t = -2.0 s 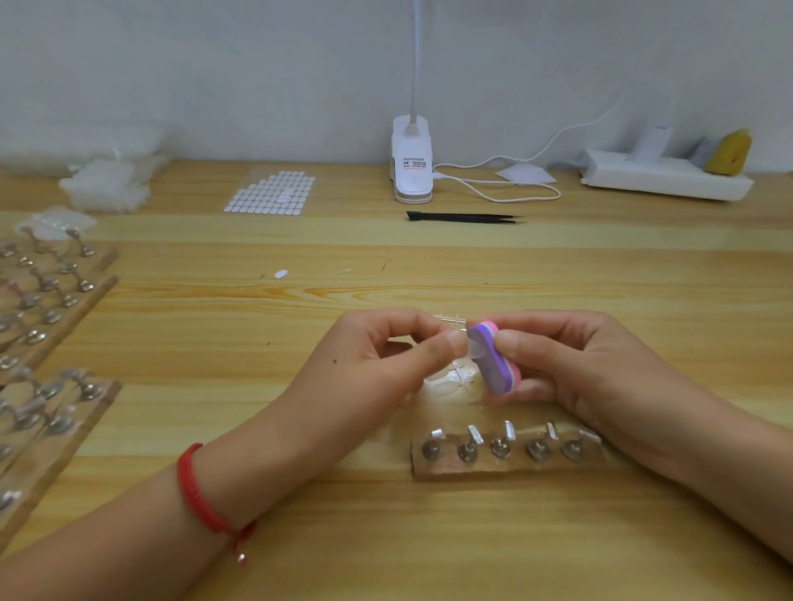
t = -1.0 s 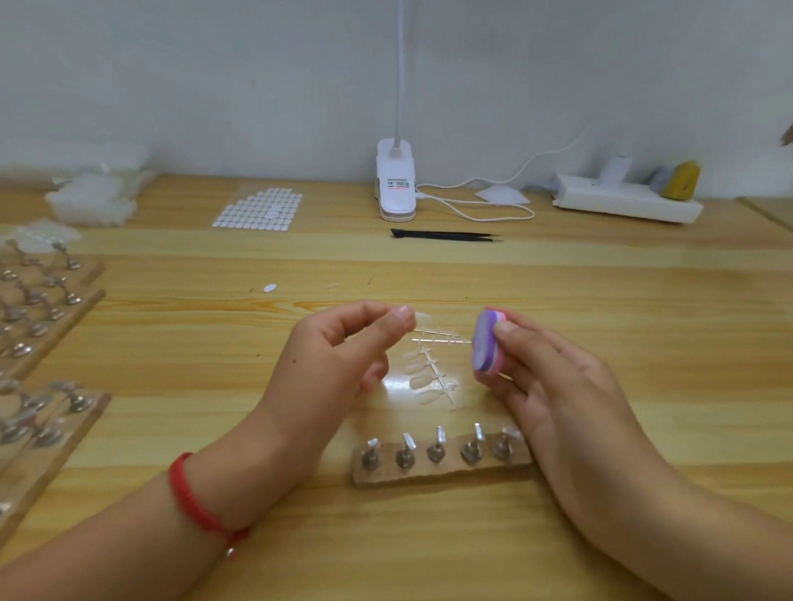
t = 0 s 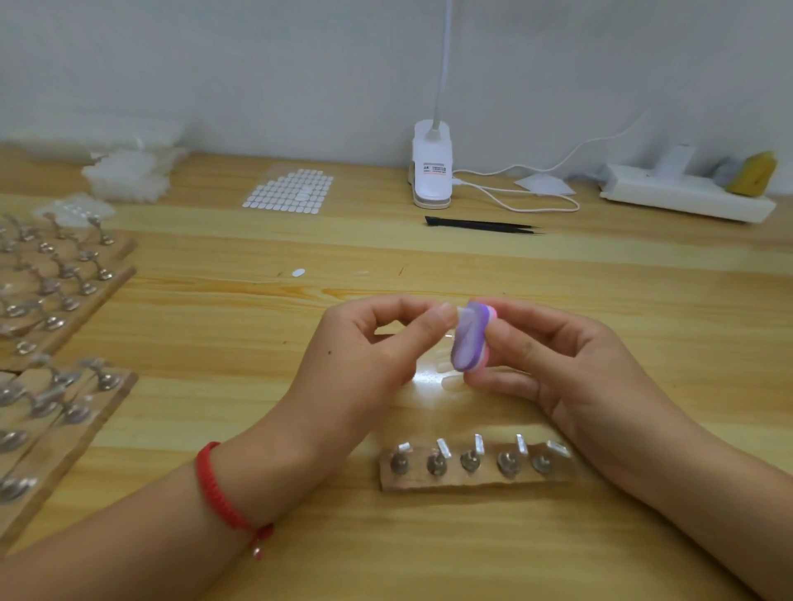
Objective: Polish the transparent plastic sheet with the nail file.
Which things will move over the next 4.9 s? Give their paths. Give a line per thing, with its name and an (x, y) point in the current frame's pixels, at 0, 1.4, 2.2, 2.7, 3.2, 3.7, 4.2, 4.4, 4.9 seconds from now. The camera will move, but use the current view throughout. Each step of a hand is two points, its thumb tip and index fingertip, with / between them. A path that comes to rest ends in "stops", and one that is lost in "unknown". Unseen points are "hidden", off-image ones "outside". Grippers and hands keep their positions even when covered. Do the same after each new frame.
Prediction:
purple and pink nail buffer: (472, 336) (485, 329) (472, 352) (474, 338) (468, 347) (470, 345) (472, 342) (476, 339) (482, 325)
left hand: (461, 312)/(467, 324) (453, 313)/(453, 340) (446, 309)/(444, 336) (466, 303)/(455, 332) (458, 301)/(458, 328) (469, 301)/(458, 330) (470, 304)/(459, 336) (474, 309)/(466, 340) (460, 307)/(462, 332)
right hand: (501, 324)/(465, 300) (507, 326)/(473, 307) (476, 333)/(449, 311) (496, 324)/(456, 310) (481, 327)/(449, 308) (493, 332)/(450, 311) (487, 326)/(453, 309) (487, 321)/(454, 307) (506, 317)/(467, 306)

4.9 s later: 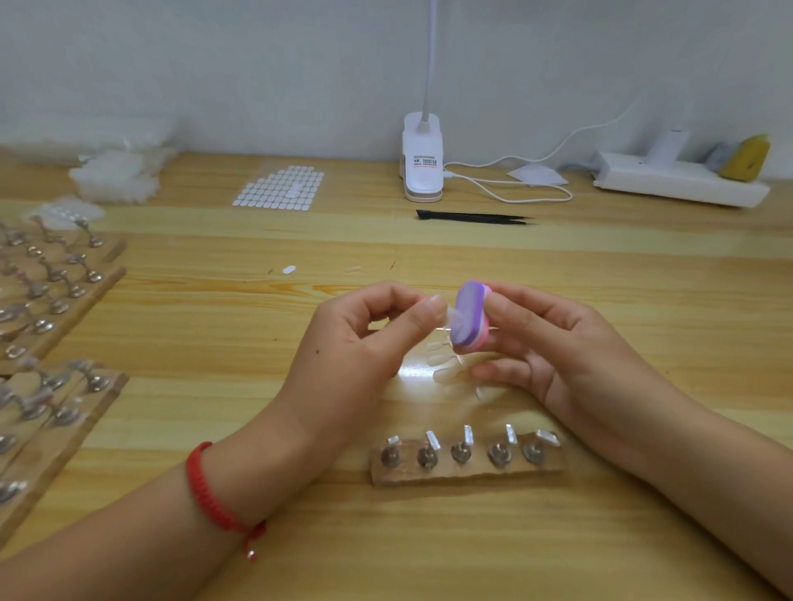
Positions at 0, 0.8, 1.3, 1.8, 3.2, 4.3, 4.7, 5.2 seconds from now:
purple and pink nail buffer: (470, 316) (468, 346) (470, 348) (472, 341) (477, 334) (482, 300) (460, 331) (463, 332)
clear plastic nail tip: (454, 318) (441, 316) (444, 321) (452, 326) (460, 334) (457, 319) (449, 314) (456, 312)
left hand: (445, 298)/(450, 323) (437, 298)/(438, 331) (442, 304)/(444, 339) (450, 306)/(460, 342) (458, 312)/(462, 349) (468, 305)/(464, 331) (460, 300)/(447, 327) (452, 294)/(458, 318)
right hand: (493, 308)/(455, 298) (472, 328)/(451, 319) (471, 329)/(446, 320) (477, 323)/(438, 322) (483, 322)/(453, 317) (506, 293)/(484, 291) (479, 338)/(479, 318) (484, 333)/(488, 314)

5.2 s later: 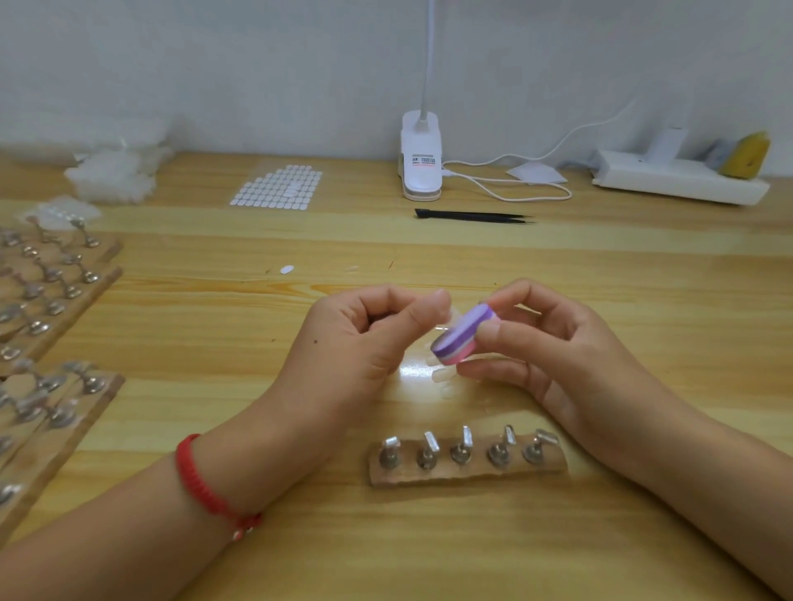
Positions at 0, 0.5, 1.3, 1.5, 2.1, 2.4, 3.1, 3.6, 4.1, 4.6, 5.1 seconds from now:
purple and pink nail buffer: (462, 333) (479, 308) (448, 335) (489, 291) (486, 294) (467, 322) (479, 314) (529, 331) (531, 330) (475, 320) (484, 315)
clear plastic nail tip: (455, 313) (439, 302) (437, 301) (437, 302) (445, 309) (432, 301) (440, 309) (450, 310) (470, 325) (451, 302) (469, 325)
left hand: (450, 295)/(457, 319) (433, 282)/(441, 309) (436, 288)/(439, 310) (432, 285)/(437, 308) (441, 294)/(441, 320) (428, 282)/(431, 310) (440, 295)/(438, 323) (453, 288)/(446, 320) (471, 325)/(475, 331) (462, 300)/(455, 297) (468, 320)/(471, 328)
right hand: (483, 334)/(487, 314) (487, 323)/(516, 302) (476, 345)/(471, 294) (508, 308)/(505, 261) (507, 312)/(506, 265) (488, 329)/(491, 288) (499, 323)/(499, 279) (534, 318)/(510, 319) (461, 332)/(473, 348) (485, 332)/(466, 273) (485, 326)/(466, 270)

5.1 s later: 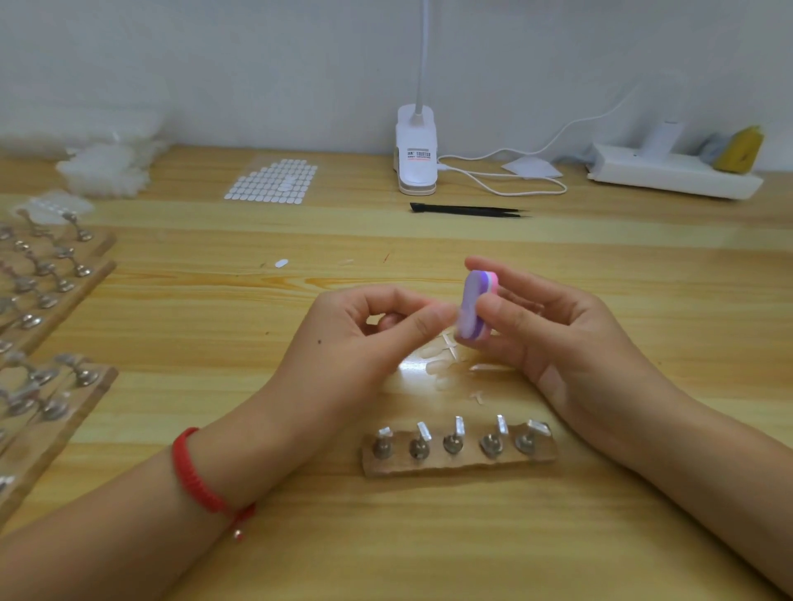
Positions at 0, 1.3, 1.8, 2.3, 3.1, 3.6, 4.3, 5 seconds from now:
purple and pink nail buffer: (476, 305) (474, 308) (476, 316) (476, 304) (464, 316) (466, 314) (468, 305) (515, 319)
clear plastic nail tip: (461, 315) (454, 305) (451, 301) (448, 299) (450, 306) (434, 295) (447, 310) (452, 294)
left hand: (460, 309)/(463, 318) (458, 304)/(458, 323) (444, 290)/(445, 311) (444, 292)/(443, 307) (449, 295)/(449, 315) (431, 284)/(428, 309) (445, 294)/(447, 320) (444, 275)/(451, 284)
right hand: (476, 315)/(458, 261) (495, 292)/(457, 283) (481, 297)/(460, 295) (496, 291)/(459, 273) (483, 295)/(446, 266) (484, 305)/(455, 278) (496, 308)/(477, 284) (498, 292)/(481, 303)

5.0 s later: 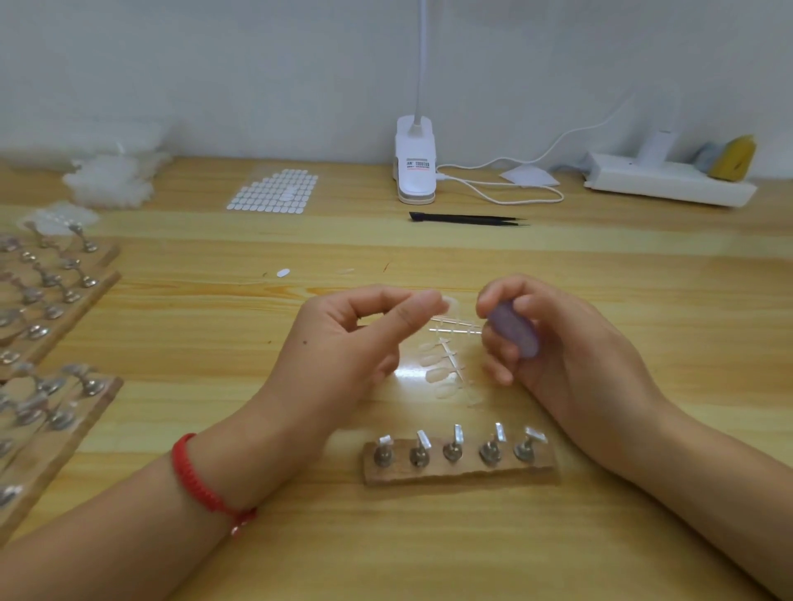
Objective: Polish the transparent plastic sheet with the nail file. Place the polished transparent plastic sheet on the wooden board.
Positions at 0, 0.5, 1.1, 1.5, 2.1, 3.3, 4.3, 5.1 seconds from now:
purple and pink nail buffer: (513, 328) (499, 361) (507, 345) (555, 326) (579, 313) hidden (540, 337) (539, 336)
clear plastic nail tip: (451, 305) (455, 323) (453, 336) (515, 271) (545, 255) (473, 356) (421, 458) (423, 470)
wooden strip with five metal nail stands: (458, 460) (458, 460) (458, 460) (457, 460) (478, 519) (483, 477) stops
left hand: (442, 287)/(450, 295) (474, 352)/(455, 319) (468, 365)/(467, 324) (404, 529)/(428, 422) (442, 430)/(491, 370) (503, 386)/(497, 349) (466, 505)/(418, 447) (445, 521)/(441, 452)
right hand: (496, 302)/(479, 313) (462, 324)/(457, 352) (451, 352)/(446, 364) (514, 278)/(514, 290) (549, 262)/(544, 267) (488, 362)/(492, 392) (490, 346)/(508, 370) (473, 353)/(512, 369)

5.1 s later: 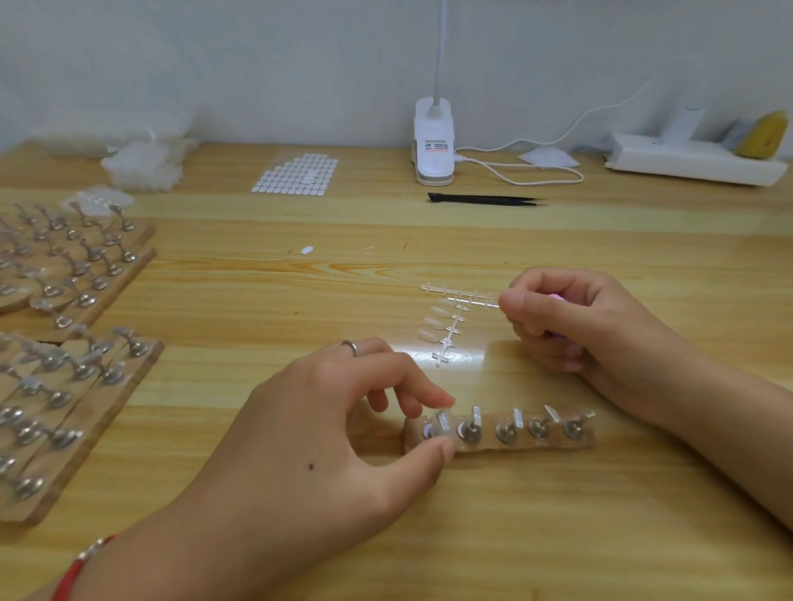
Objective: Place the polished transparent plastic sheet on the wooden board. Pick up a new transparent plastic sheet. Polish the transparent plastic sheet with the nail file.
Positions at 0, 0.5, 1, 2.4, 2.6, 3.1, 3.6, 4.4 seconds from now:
purple and pink nail buffer: (556, 299) (590, 288) (584, 292) (581, 287) (585, 283) (542, 297) (491, 306) (490, 299)
clear plastic sprue of nail tips: (442, 332) (442, 332) (451, 330) (488, 254) (492, 244) (457, 349) stops
clear plastic nail tip: hidden hidden hidden (493, 291) (498, 289) (487, 272) (477, 286) (477, 288)
left hand: (466, 461)/(461, 405) (441, 347)/(420, 315) (466, 317)/(443, 321) (509, 298)/(488, 312) (517, 300)/(489, 310) (493, 280)/(491, 279) (495, 286)/(482, 297) (476, 284)/(468, 307)
right hand: (492, 315)/(529, 332) (556, 236)/(558, 262) (549, 248)/(547, 271) (506, 286)/(523, 300) (516, 280)/(522, 292) (546, 276)/(494, 265) (501, 290)/(464, 271) (511, 283)/(473, 259)

